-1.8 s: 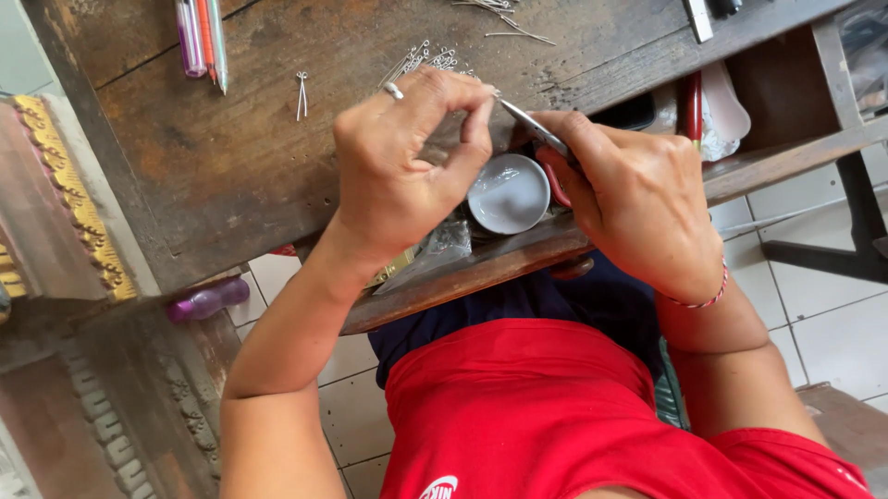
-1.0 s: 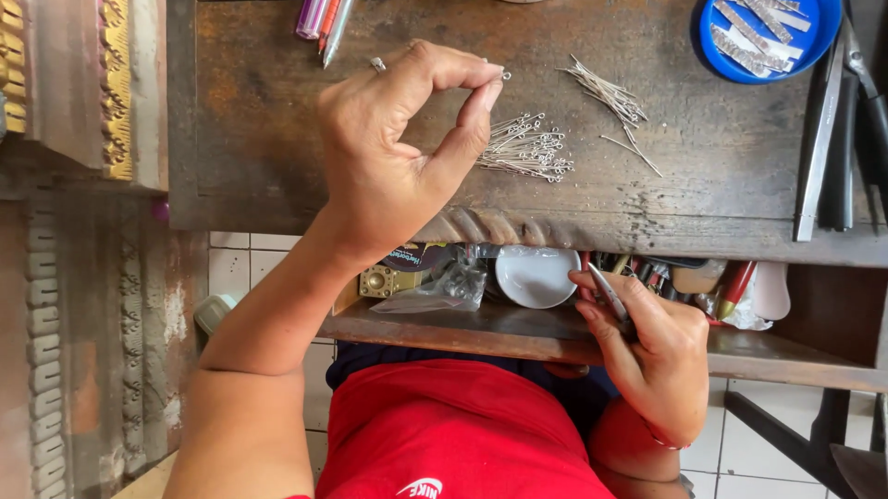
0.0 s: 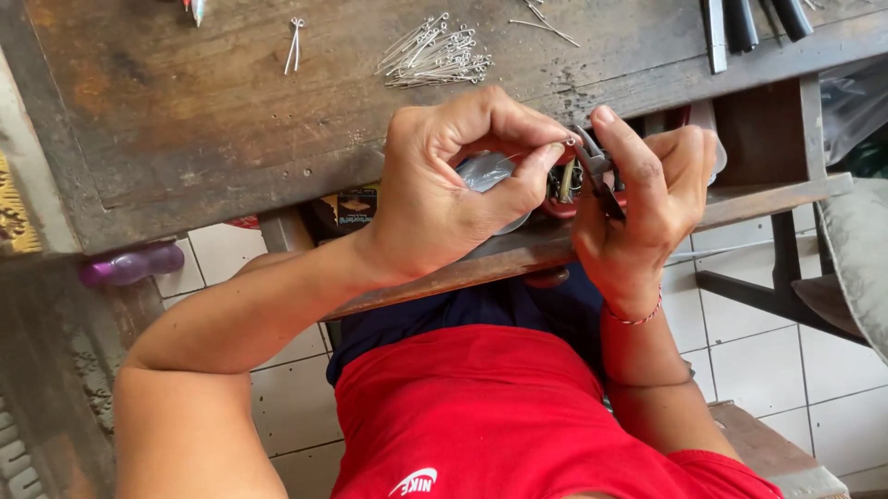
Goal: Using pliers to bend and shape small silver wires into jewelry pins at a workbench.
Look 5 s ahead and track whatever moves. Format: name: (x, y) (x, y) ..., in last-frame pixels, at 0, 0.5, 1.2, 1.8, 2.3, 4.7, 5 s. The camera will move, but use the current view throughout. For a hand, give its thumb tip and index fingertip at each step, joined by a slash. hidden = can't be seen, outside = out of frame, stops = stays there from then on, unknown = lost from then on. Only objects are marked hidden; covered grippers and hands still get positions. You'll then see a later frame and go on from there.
thin silver wire pin: (558, 144) (538, 148) (562, 146) (547, 108) hidden hidden hidden
left hand: (554, 149)/(557, 145) (553, 149)/(563, 148) (562, 156)/(568, 155) (533, 115)/(538, 113) outside (522, 29)/(501, 16) (486, 13)/(498, 12)
right hand: (616, 158)/(610, 113) (613, 166)/(606, 106) (614, 165)/(608, 108) (602, 156)/(602, 111) (597, 148)/(599, 112) (579, 167)/(576, 133) (577, 167)/(569, 134)

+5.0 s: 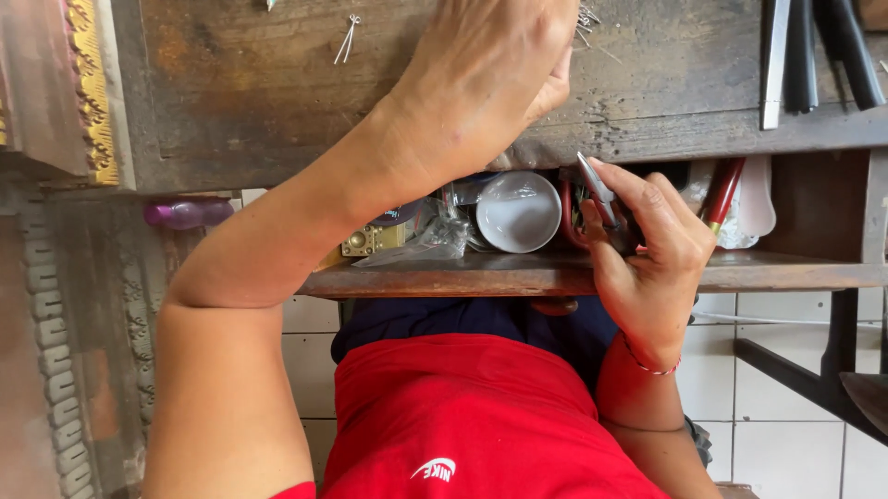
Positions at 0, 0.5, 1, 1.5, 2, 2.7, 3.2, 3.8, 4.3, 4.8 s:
small dark metal pliers: (612, 213) (708, 227) (703, 232) (686, 206) (643, 179) (657, 212) (659, 223) (622, 234) (622, 240) (615, 228)
thin silver wire pin: hidden hidden (618, 208) (599, 101) (603, 117) (613, 139) (620, 154) (618, 164) (605, 165) (581, 154)
left hand: (533, 35)/(543, 35) (620, 163)/(605, 164) (616, 238)/(632, 201) (597, 119)/(609, 103) (602, 141)/(604, 124) (625, 153)/(613, 143) (609, 161)/(607, 157) (602, 168)/(608, 164) (601, 182)/(605, 169) (595, 160)/(572, 167)
right hand: (596, 199)/(592, 165) (661, 203)/(714, 154) (637, 215)/(644, 222) (649, 182)/(645, 164) (672, 181)/(638, 121) (626, 199)/(625, 164) (620, 213)/(597, 210) (592, 252)/(548, 246) (604, 264)/(562, 273) (580, 226)/(552, 228)

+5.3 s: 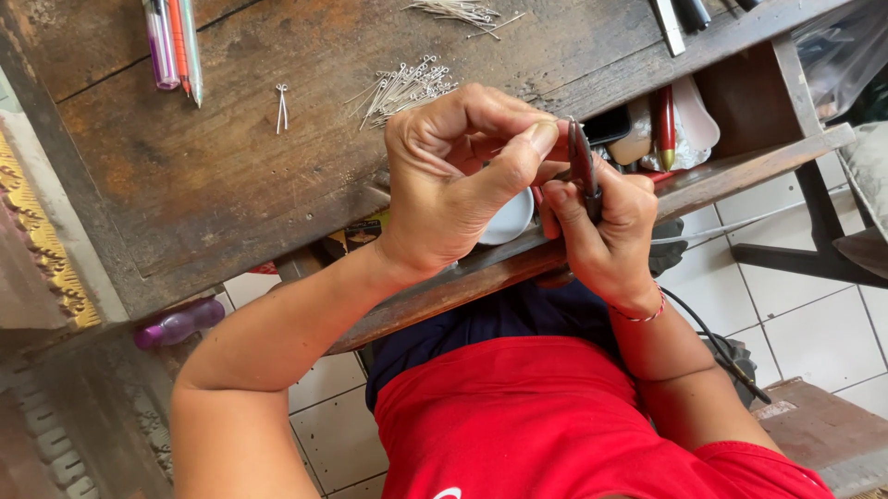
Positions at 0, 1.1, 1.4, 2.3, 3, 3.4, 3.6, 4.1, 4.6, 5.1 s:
small dark metal pliers: (586, 176) (593, 186) (603, 195) (581, 176) (584, 155) (564, 152) (606, 143) (588, 152) (587, 153) (588, 167)
thin silver wire pin: (551, 121) (520, 142) (531, 157) (553, 125) (545, 107) (530, 90) (543, 102) (553, 113) (556, 113) (561, 134)
left hand: (545, 134)/(542, 141) (540, 147)/(534, 152) (551, 159)/(550, 164) (550, 133)/(554, 139) (537, 123)/(541, 123) (519, 115)/(528, 118) (536, 116)/(541, 114) (555, 135)/(555, 125) (556, 132)/(560, 124) (559, 145)/(567, 132)
right hand: (555, 179)/(542, 189) (561, 205)/(538, 212) (575, 217)/(550, 223) (565, 171)/(559, 157) (571, 153)/(554, 119) (552, 160)/(535, 136) (595, 120)/(591, 104) (591, 115)/(593, 81) (589, 130)/(583, 90) (577, 148)/(564, 113)

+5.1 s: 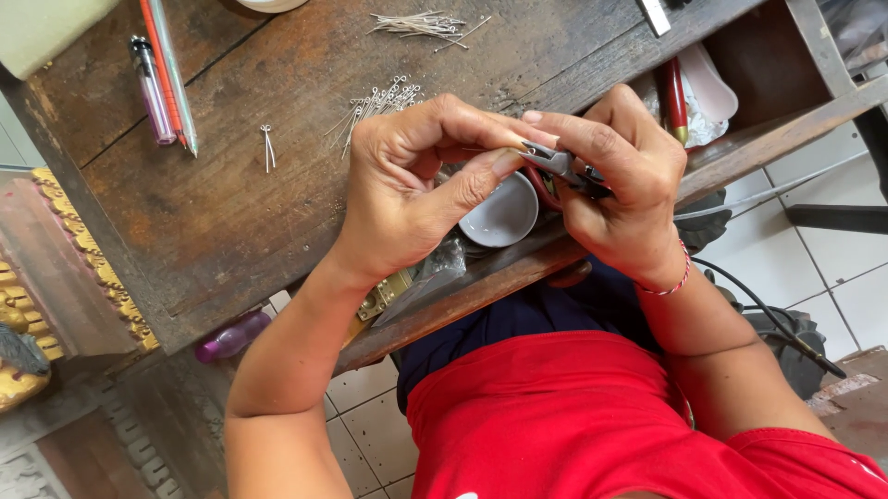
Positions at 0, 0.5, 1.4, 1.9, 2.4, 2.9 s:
small dark metal pliers: (569, 169) (586, 151) (567, 159) (560, 154) (558, 152) (567, 136)
thin silver wire pin: (518, 151) (512, 119) (514, 118) (509, 117) (508, 103) hidden
left hand: (518, 162)/(524, 148) (507, 133)/(507, 131) (499, 132)/(502, 131) (499, 134)/(500, 129) (497, 129)/(502, 125) (480, 118)/(486, 127)
right hand: (557, 150)/(535, 119) (552, 136)/(541, 110) (540, 145)/(525, 114) (540, 152)/(522, 123) (536, 149)/(516, 124) (543, 137)/(521, 122)

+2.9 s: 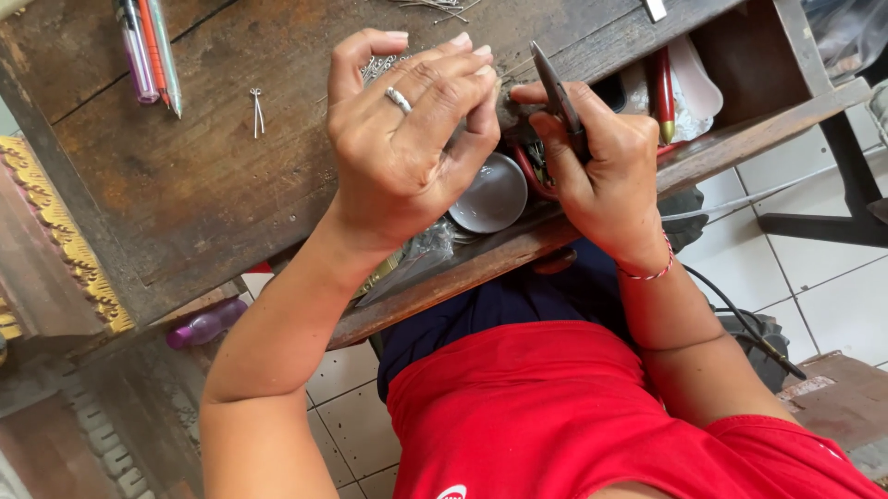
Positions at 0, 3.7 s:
left hand: (484, 79)/(490, 89) (402, 24)/outside
right hand: (542, 112)/(521, 95) (879, 170)/(856, 171)

